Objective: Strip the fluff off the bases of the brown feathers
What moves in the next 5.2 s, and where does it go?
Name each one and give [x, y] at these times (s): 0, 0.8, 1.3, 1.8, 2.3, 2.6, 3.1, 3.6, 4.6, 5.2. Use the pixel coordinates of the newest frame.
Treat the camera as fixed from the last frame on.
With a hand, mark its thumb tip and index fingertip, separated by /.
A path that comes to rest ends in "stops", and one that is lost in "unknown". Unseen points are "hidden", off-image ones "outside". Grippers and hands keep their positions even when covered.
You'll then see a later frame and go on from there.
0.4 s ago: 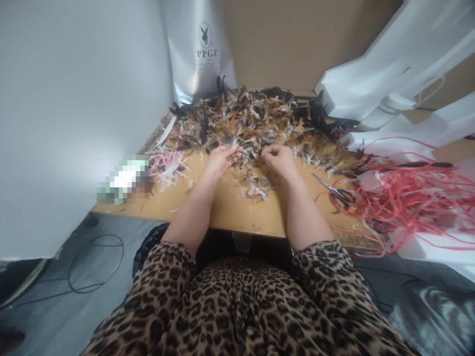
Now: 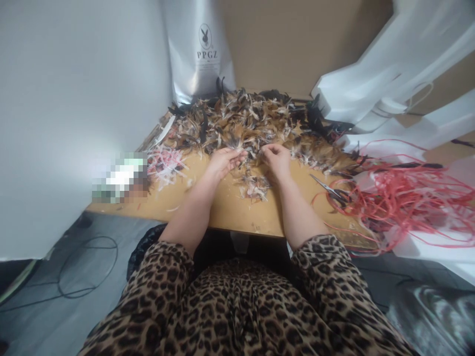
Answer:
bunch of brown feathers: [239, 137] [238, 136] [243, 138] [247, 142] [250, 141] [251, 142] [250, 146] [255, 145] [239, 134] [240, 136]
single brown feather: [258, 147] [246, 145] [248, 149] hidden hidden hidden hidden hidden hidden hidden
single brown feather: hidden hidden hidden hidden hidden hidden hidden hidden [254, 158] [251, 148]
left hand: [243, 150]/[242, 151] [240, 146]/[240, 148] [245, 148]/[243, 151] [249, 154]/[249, 156] [250, 157]/[250, 161] [251, 160]/[250, 164] [245, 164]/[247, 167] [251, 163]/[253, 164] [237, 144]/[238, 147] [238, 149]/[240, 150]
right hand: [263, 149]/[262, 150] [252, 150]/[249, 151] [250, 151]/[253, 154] [250, 149]/[252, 153] [249, 152]/[252, 156] [249, 153]/[253, 158] [245, 158]/[254, 163] [250, 155]/[260, 162] [257, 161]/[256, 155] [264, 149]/[260, 149]

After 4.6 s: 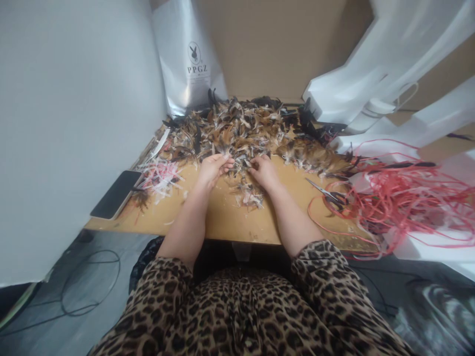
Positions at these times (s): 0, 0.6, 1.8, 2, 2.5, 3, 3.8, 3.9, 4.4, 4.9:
bunch of brown feathers: [231, 144] [231, 147] [238, 148] [240, 149] [242, 150] [235, 146] [242, 151] stops
single brown feather: [248, 166] [243, 157] [242, 154] hidden hidden hidden hidden hidden hidden hidden
left hand: [230, 155]/[230, 158] [230, 159]/[232, 160] [240, 162]/[240, 164] [241, 163]/[241, 166] [243, 165]/[242, 169] [235, 159]/[235, 162] [242, 164]/[243, 166] stops
right hand: [251, 169]/[250, 163] [255, 158]/[252, 158] [245, 157]/[248, 162] [243, 159]/[246, 164] [243, 161]/[245, 164] [251, 178]/[251, 181] [242, 161]/[245, 162] stops

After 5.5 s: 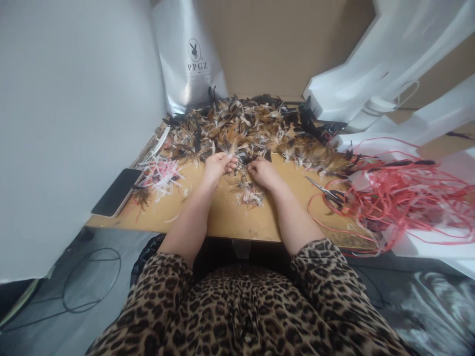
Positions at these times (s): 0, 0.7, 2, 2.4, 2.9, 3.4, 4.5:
bunch of brown feathers: [234, 141] [239, 144] [239, 144] [242, 147] [243, 147] [235, 141] [235, 142]
single brown feather: hidden [248, 171] [245, 153] hidden hidden hidden hidden
left hand: [234, 153]/[234, 158] [241, 160]/[239, 164] [240, 159]/[240, 161] [242, 161]/[243, 164] [245, 162]/[242, 166] [236, 154]/[235, 159] [236, 156]/[236, 160]
right hand: [251, 170]/[248, 171] [253, 173]/[252, 172] [248, 154]/[251, 158] [245, 157]/[247, 160] [242, 158]/[246, 161] [255, 164]/[255, 166] [254, 172]/[253, 175]

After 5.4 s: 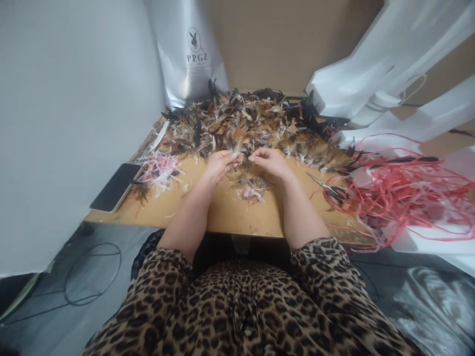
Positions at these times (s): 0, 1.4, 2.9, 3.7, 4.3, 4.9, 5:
single brown feather: hidden hidden hidden [244, 181] [248, 153] hidden hidden
right hand: [248, 158]/[251, 161] [249, 150]/[254, 154] [243, 154]/[247, 157] [249, 181]/[253, 181] [253, 157]/[254, 160] [243, 154]/[247, 153] [243, 155]/[246, 154]

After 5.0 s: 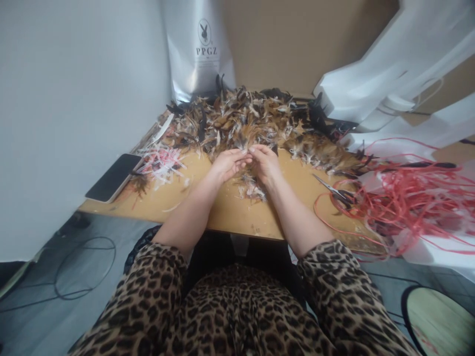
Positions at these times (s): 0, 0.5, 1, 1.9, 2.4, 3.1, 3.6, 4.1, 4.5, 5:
bunch of brown feathers: [249, 137] [250, 137] [252, 137] [254, 137] [249, 137] [248, 123] [262, 131] [258, 119] [244, 128] [253, 136]
white tying strip: hidden hidden hidden hidden hidden hidden [192, 185] [223, 170] [250, 157] [256, 156]
left hand: [248, 152]/[249, 152] [249, 152]/[247, 157] [249, 152]/[250, 156] [252, 154]/[253, 158] [247, 149]/[247, 151] [243, 142]/[244, 145] [245, 149]/[246, 158] [247, 143]/[247, 148] [247, 144]/[249, 148] [251, 154]/[253, 157]
right hand: [249, 149]/[252, 149] [248, 150]/[251, 149] [250, 148]/[254, 151] [250, 148]/[255, 152] [248, 153]/[249, 147] [243, 159]/[241, 156] [198, 199]/[187, 195] unknown

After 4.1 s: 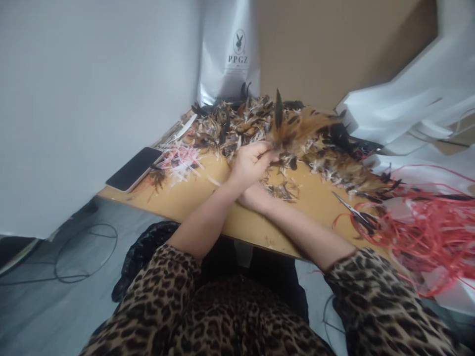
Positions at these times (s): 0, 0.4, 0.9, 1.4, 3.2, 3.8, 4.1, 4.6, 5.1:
bunch of brown feathers: [295, 129] [275, 136] [281, 145] [277, 147] [295, 154] [289, 152] [285, 151] [283, 156] [295, 179]
white tying strip: [245, 175] [275, 165] [282, 165] [282, 166] [285, 167] [279, 167] [277, 166] [271, 169] [284, 179]
left hand: [279, 151]/[278, 156] [275, 152]/[276, 156] [277, 162]/[279, 166] [274, 163]/[275, 165] [284, 166]/[282, 169] [278, 167]/[278, 170] [277, 165]/[277, 169] [269, 167]/[272, 171] [280, 183]/[280, 189]

